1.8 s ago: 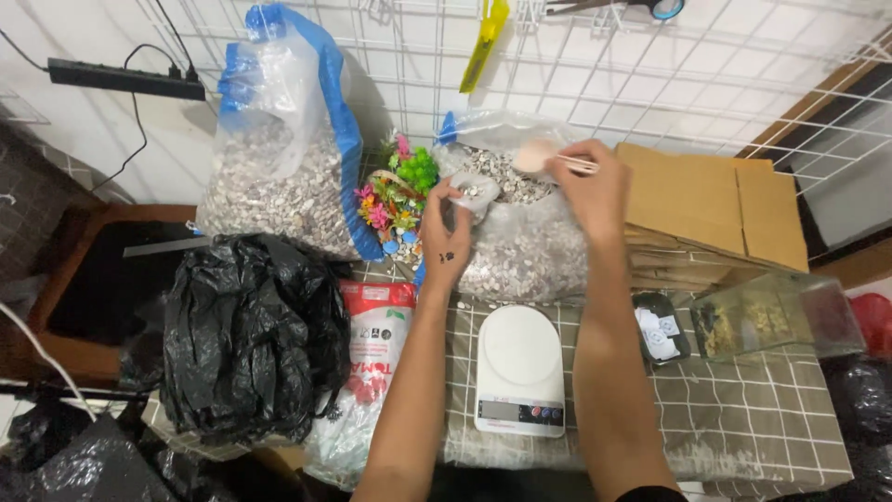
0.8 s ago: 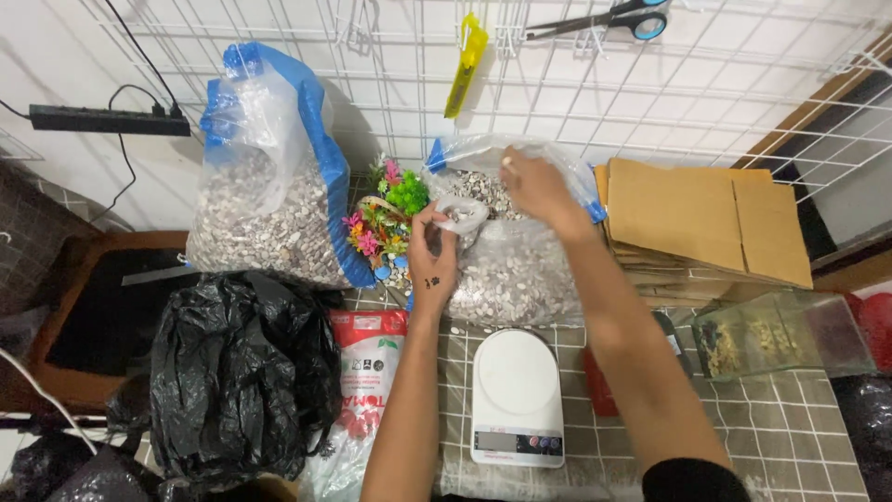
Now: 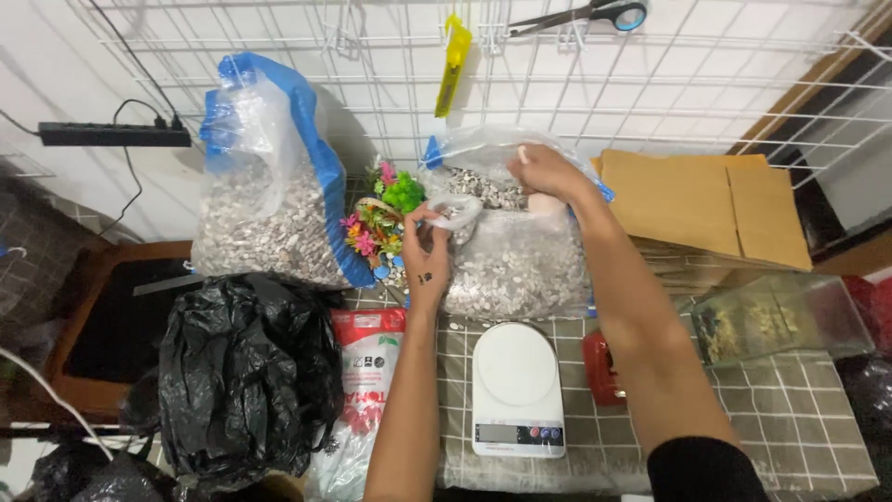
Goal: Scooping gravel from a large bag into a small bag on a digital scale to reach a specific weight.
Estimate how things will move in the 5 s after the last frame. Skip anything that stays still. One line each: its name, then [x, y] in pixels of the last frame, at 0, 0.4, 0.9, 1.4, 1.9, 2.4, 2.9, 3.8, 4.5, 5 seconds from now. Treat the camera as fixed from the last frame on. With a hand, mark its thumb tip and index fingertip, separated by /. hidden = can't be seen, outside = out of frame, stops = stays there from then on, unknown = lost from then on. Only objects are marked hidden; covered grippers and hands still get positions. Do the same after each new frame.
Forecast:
pale pink plastic scoop: [544, 202] [519, 207] [498, 221] [479, 224] [480, 210] [514, 195] [522, 209] [549, 201] [532, 198] [505, 211]
small clear plastic bag of gravel: [456, 219] [455, 219] [451, 219] [436, 219] [438, 219] [461, 227] [480, 237] [489, 240] [483, 234] [485, 233]
left hand: [442, 224]/[439, 220] [441, 223]/[441, 219] [436, 222]/[434, 217] [411, 221]/[407, 220] [413, 219]/[408, 221] [437, 230]/[435, 224] [446, 227]/[465, 228] [477, 224]/[491, 215] [467, 207]/[472, 204] [469, 199]/[472, 196]
right hand: [513, 165]/[517, 167] [505, 157]/[507, 157] [490, 171]/[496, 175] [485, 167]/[486, 179] [513, 165]/[510, 174] [539, 159]/[537, 159] [539, 202]/[542, 201] [574, 206]/[569, 207] [557, 205]/[553, 202] [529, 213]/[527, 206]

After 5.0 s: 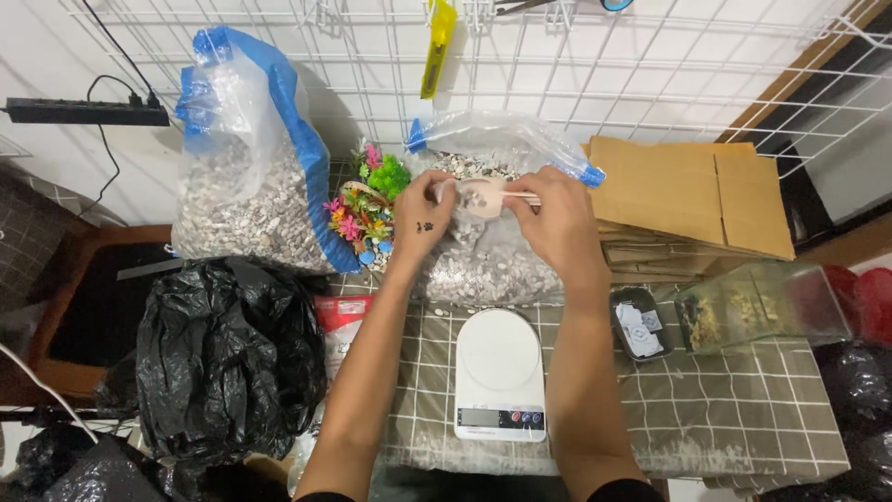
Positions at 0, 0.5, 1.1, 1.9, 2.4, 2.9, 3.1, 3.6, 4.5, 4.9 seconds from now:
pale pink plastic scoop: [484, 197] [486, 181] [510, 180] [493, 192] [494, 180] [536, 200] [534, 189] [512, 184] [519, 183] [494, 196]
left hand: [449, 184]/[452, 182] [436, 194]/[449, 202] [444, 199]/[456, 175] [442, 203]/[466, 167] [449, 197]/[457, 173] [434, 195]/[450, 189] [432, 194]/[449, 189] [435, 196]/[451, 187] [441, 201]/[453, 184] [442, 200]/[455, 184]
right hand: [507, 199]/[506, 192] [506, 190]/[504, 184] [529, 194]/[529, 190] [520, 192]/[523, 189] [510, 176]/[521, 173] [559, 189]/[563, 192] [558, 182]/[559, 187] [537, 197]/[532, 199] [538, 191]/[551, 191] [512, 198]/[522, 197]

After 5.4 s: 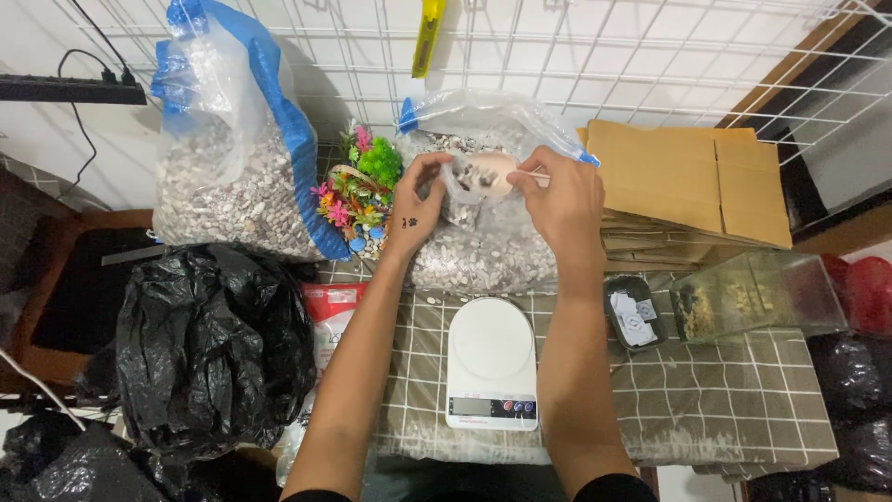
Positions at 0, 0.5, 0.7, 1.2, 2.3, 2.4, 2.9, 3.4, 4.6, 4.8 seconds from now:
pale pink plastic scoop: [489, 173] [471, 162] [508, 157] [501, 172] [490, 142] [499, 153] [480, 167] [524, 160] [492, 169] [481, 166]
left hand: [440, 179]/[452, 157] [436, 181]/[445, 163] [428, 181]/[430, 178] [418, 182]/[434, 174] [424, 177]/[426, 177] [418, 176]/[419, 179] [413, 173]/[421, 175] [416, 173]/[427, 171] [439, 168]/[455, 152] [434, 165]/[449, 149]
right hand: [512, 176]/[521, 173] [489, 176]/[495, 171] [530, 171]/[533, 163] [519, 176]/[523, 182] [509, 170]/[512, 161] [519, 172]/[519, 164] [508, 183]/[500, 175] [545, 169]/[540, 162] [522, 169]/[514, 167] [506, 169]/[497, 163]

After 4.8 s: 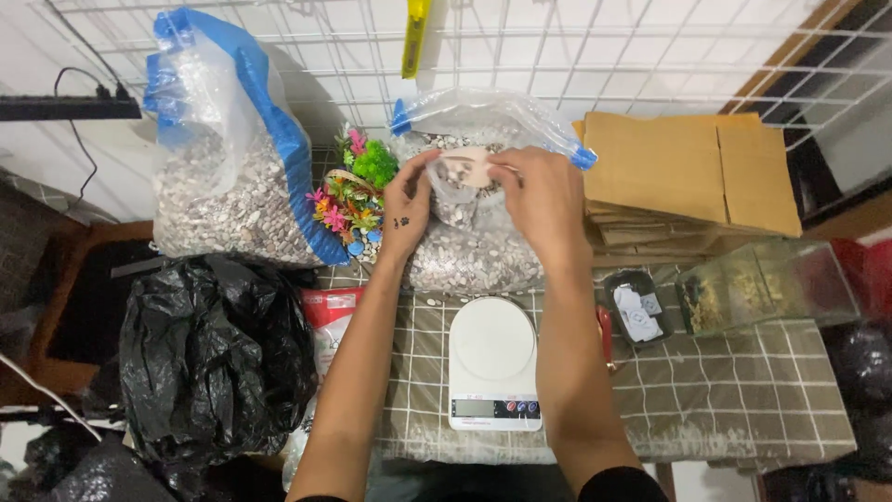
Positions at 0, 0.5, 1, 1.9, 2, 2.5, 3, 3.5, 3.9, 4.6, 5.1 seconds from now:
pale pink plastic scoop: [471, 166] [509, 162] [497, 170] [513, 150] [499, 152] [463, 152] [489, 167] [487, 165] [489, 161] [466, 164] [480, 147]
left hand: [425, 167]/[440, 149] [421, 175]/[435, 161] [418, 185]/[433, 179] [425, 185]/[444, 153] [424, 179]/[441, 146] [423, 169]/[430, 147] [420, 165]/[428, 141] [418, 171]/[431, 146] [421, 171]/[439, 155] [430, 175]/[433, 173] [428, 174]/[430, 173]
right hand: [496, 168]/[487, 163] [536, 170]/[529, 166] [519, 171]/[513, 170] [547, 158]/[537, 163] [531, 162]/[522, 162] [491, 167]/[483, 159] [509, 172]/[506, 173] [507, 171]/[509, 176] [504, 167]/[507, 174] [485, 176]/[494, 168] [500, 165]/[500, 156]

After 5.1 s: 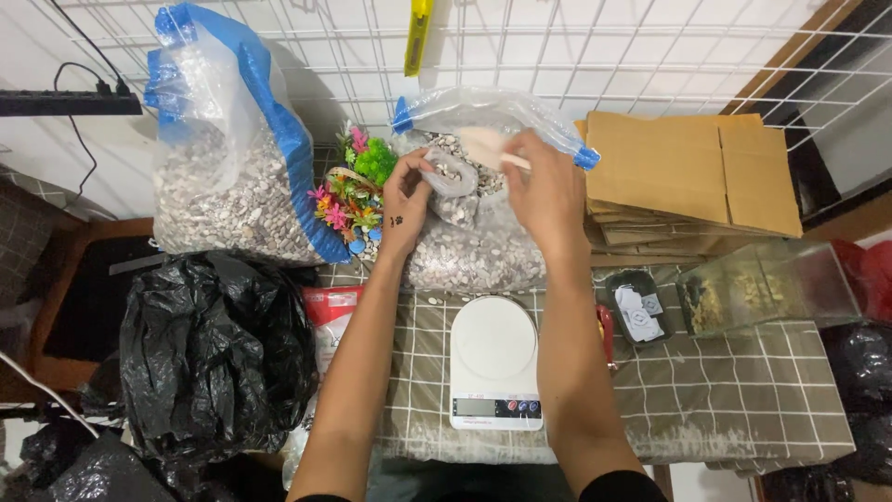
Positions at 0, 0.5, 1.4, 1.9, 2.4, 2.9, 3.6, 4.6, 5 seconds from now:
pale pink plastic scoop: [485, 146] [458, 161] [478, 180] [491, 164] [475, 163] [511, 157] [484, 163] [470, 158] [477, 146]
small clear plastic bag of gravel: [453, 187] [438, 206] [440, 205] [439, 206] [444, 202] [455, 197] [459, 198] [457, 194] [455, 190]
left hand: [432, 173]/[434, 173] [409, 194]/[402, 193] [408, 193]/[405, 191] [405, 192]/[410, 188] [410, 192]/[432, 171] [438, 196]/[451, 173] [450, 190]/[452, 137] [446, 189]/[438, 175] [440, 185]/[433, 170]
right hand: [505, 165]/[505, 156] [475, 179]/[477, 170] [500, 186]/[502, 185] [510, 172]/[512, 170] [490, 173]/[490, 176] [535, 157]/[543, 160] [511, 164]/[515, 161] [489, 164]/[497, 158] [496, 157]/[505, 152]

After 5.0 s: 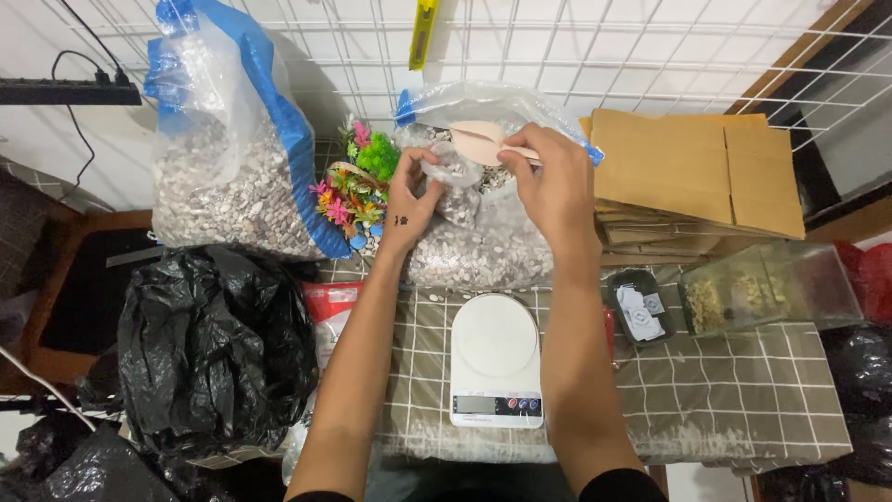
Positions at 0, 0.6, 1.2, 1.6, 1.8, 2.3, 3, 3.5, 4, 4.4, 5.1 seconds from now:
pale pink plastic scoop: [481, 141] [471, 155] [517, 186] [536, 210] stops
small clear plastic bag of gravel: [456, 185] [456, 193] [459, 191] [458, 191] [451, 196] [408, 288] [468, 284] [508, 326] [560, 287] [553, 299] [540, 313]
left hand: [441, 180]/[434, 166] [437, 173]/[434, 163] [452, 180]/[444, 179] [433, 173]/[458, 163] [426, 142]/[444, 116] [361, 73]/[391, 66] [401, 184]/[420, 182] [452, 269]/[472, 260] [514, 392]/[514, 323] [522, 412]/[523, 329] [518, 406]/[519, 347]
right hand: [498, 153]/[507, 148] [492, 163]/[497, 156] [541, 187]/[543, 188] [469, 200]/[498, 158] [458, 186]/[459, 176] [418, 259]/[417, 258] [479, 259]/[473, 259] [528, 297]/[525, 289] [591, 257]/[590, 254] [588, 271]/[586, 267] [576, 284]/[577, 283]

